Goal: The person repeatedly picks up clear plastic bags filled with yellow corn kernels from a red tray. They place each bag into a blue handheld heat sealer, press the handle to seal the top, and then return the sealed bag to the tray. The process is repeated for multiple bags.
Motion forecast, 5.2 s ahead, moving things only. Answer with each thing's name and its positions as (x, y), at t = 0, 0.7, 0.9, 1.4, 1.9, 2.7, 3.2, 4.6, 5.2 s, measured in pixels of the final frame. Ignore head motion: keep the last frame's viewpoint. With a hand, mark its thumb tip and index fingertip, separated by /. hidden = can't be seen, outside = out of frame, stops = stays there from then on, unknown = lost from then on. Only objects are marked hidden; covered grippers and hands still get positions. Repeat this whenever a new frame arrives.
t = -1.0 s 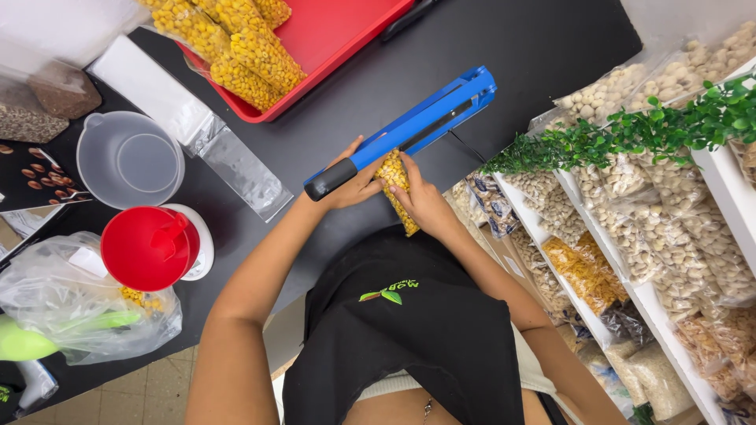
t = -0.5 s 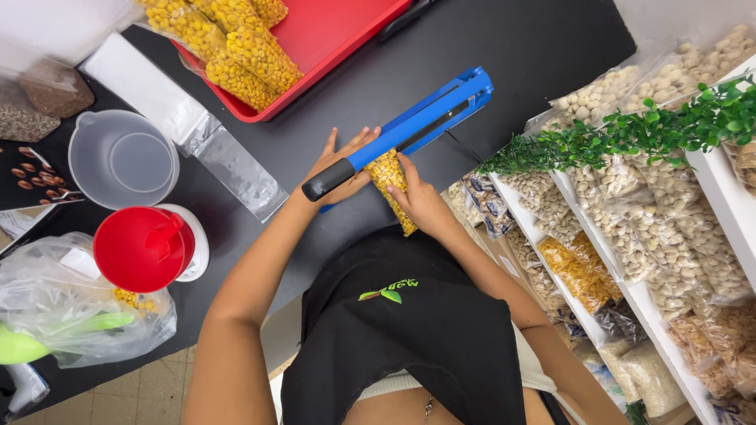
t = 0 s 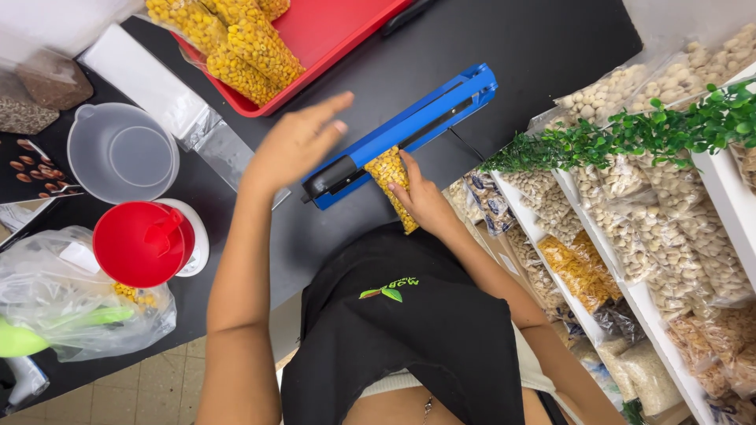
clear bag of yellow corn kernels: (395, 188) (392, 185) (390, 181) (387, 176) (387, 176) (387, 174) (390, 179) (396, 185) (359, 209)
left hand: (339, 125)/(355, 96) (361, 171)/(347, 138) (363, 171)/(348, 137) (363, 169)/(346, 143) (363, 167)/(346, 148) (363, 168)/(346, 149) (361, 176)/(346, 138) (374, 144)/(368, 145) (321, 208)/(324, 199)
right hand: (391, 185)/(399, 152) (386, 181)/(396, 152) (384, 179)/(396, 151) (382, 175)/(395, 148) (382, 175)/(395, 147) (382, 173)/(394, 146) (382, 177)/(395, 149) (390, 187)/(399, 156) (367, 224)/(358, 185)

